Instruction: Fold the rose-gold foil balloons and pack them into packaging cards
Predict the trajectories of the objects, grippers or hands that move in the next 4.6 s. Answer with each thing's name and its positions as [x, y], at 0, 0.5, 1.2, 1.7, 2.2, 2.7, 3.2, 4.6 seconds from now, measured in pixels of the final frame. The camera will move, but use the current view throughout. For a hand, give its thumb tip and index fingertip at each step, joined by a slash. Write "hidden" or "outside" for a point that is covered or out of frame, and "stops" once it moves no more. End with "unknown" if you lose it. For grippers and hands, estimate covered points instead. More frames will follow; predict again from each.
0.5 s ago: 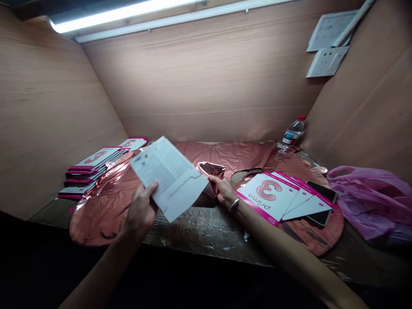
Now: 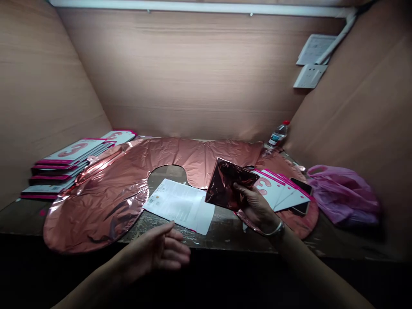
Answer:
white packaging card: [180, 205] [180, 205] [180, 205] [180, 205] [180, 206] [186, 203] [201, 229] [193, 231]
folded rose-gold foil balloon: [230, 185] [250, 232] [199, 209] [201, 208] [231, 208] [219, 229] [263, 252] [229, 242]
left hand: [176, 223]/[182, 239] [245, 231]/[246, 220] [196, 204]/[193, 208] [198, 201]/[197, 202] [191, 199]/[190, 200] [183, 234]/[201, 194] [203, 279]/[217, 219] [208, 278]/[213, 215]
right hand: [233, 184]/[234, 180] [256, 227]/[251, 222] [220, 215]/[214, 208] [216, 206]/[214, 207] [231, 208]/[233, 209] [227, 232]/[216, 226] [261, 240]/[240, 239] [233, 235]/[229, 233]

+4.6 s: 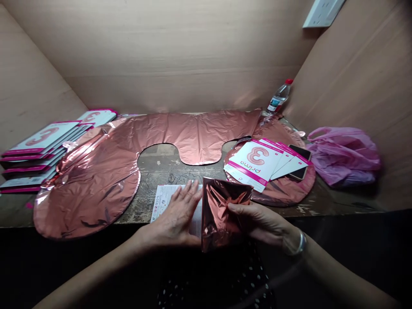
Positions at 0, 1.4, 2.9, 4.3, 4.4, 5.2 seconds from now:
white packaging card: [183, 209] [189, 209] [179, 197] [155, 193] stops
folded rose-gold foil balloon: [224, 214] [234, 192] [233, 184] [200, 197] [194, 196] [189, 193]
left hand: [206, 245]/[208, 189] [196, 234]/[203, 184] [209, 200]/[204, 173] [193, 192]/[198, 181] [188, 192]/[191, 181] [176, 178]/[185, 177]
right hand: [228, 207]/[224, 205] [234, 189]/[230, 185] [235, 180]/[237, 181] [217, 204]/[203, 200] [222, 203]/[203, 191] [196, 201]/[187, 171]

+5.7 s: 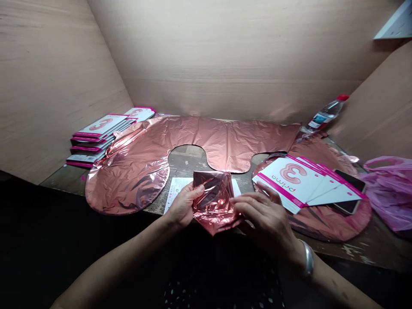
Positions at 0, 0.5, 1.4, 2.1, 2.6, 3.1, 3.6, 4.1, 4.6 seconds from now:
folded rose-gold foil balloon: [214, 201] [217, 216] [212, 211] [211, 212] [209, 212] [207, 202] [211, 213] [208, 212] [207, 191]
left hand: [209, 187]/[211, 182] [202, 182]/[202, 179] [210, 206]/[219, 204] [196, 244]/[220, 224] [203, 226]/[211, 226] [201, 232]/[207, 226] [195, 253]/[212, 222] [204, 232]/[208, 219] [236, 246]/[233, 194]
right hand: [236, 212]/[232, 213] [240, 233]/[235, 217] [223, 224]/[208, 212] [220, 230]/[210, 226] [219, 237]/[210, 227] [221, 220]/[216, 221] [212, 175]/[209, 167] [207, 181]/[209, 177] [228, 192]/[233, 191]

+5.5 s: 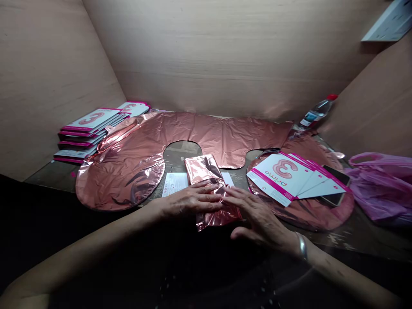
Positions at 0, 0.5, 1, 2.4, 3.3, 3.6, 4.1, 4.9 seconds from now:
folded rose-gold foil balloon: [210, 191] [204, 189] [206, 192] [205, 191] [204, 185] [200, 185] [197, 185] [195, 184]
left hand: [208, 214]/[224, 208] [196, 198]/[202, 183] [203, 203]/[207, 185] [190, 168]/[195, 172] [205, 228]/[193, 179] [198, 211]/[194, 179] [193, 222]/[204, 204] [207, 219]/[207, 195]
right hand: [231, 235]/[224, 199] [218, 215]/[211, 203] [214, 206]/[204, 178] [210, 198]/[215, 200] [206, 184]/[206, 182] [202, 180]/[204, 179] [195, 183]/[196, 181] [190, 182]/[193, 173]

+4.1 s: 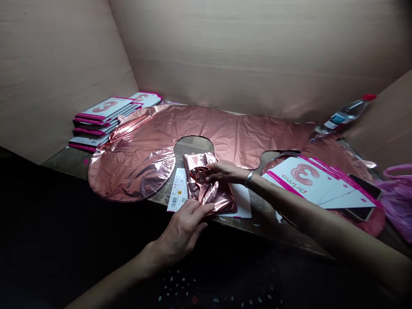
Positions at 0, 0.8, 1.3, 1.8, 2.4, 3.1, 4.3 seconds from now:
folded rose-gold foil balloon: [208, 184] [205, 182] [202, 179] [203, 178] [202, 180] [203, 176] [203, 171]
left hand: [203, 222]/[216, 205] [216, 219]/[218, 195] [214, 229]/[214, 202] [195, 222]/[215, 201] [194, 223]/[215, 202] [186, 232]/[214, 199] [197, 170]/[192, 170]
right hand: [206, 181]/[207, 180] [201, 180]/[204, 171] [209, 209]/[199, 181] [215, 215]/[199, 176] [218, 235]/[208, 189] [220, 197]/[207, 192] [218, 167]/[218, 160]

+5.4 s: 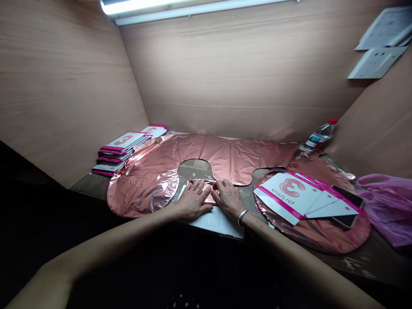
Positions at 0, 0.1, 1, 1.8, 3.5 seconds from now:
white packaging card: [216, 221] [216, 221] [216, 221] [216, 221] [213, 207]
folded rose-gold foil balloon: [205, 192] [205, 193] [223, 172] [242, 189] [268, 231]
left hand: [212, 207]/[211, 187] [212, 209]/[211, 187] [215, 175]/[213, 177] [237, 191]/[234, 191] [209, 238]/[222, 197]

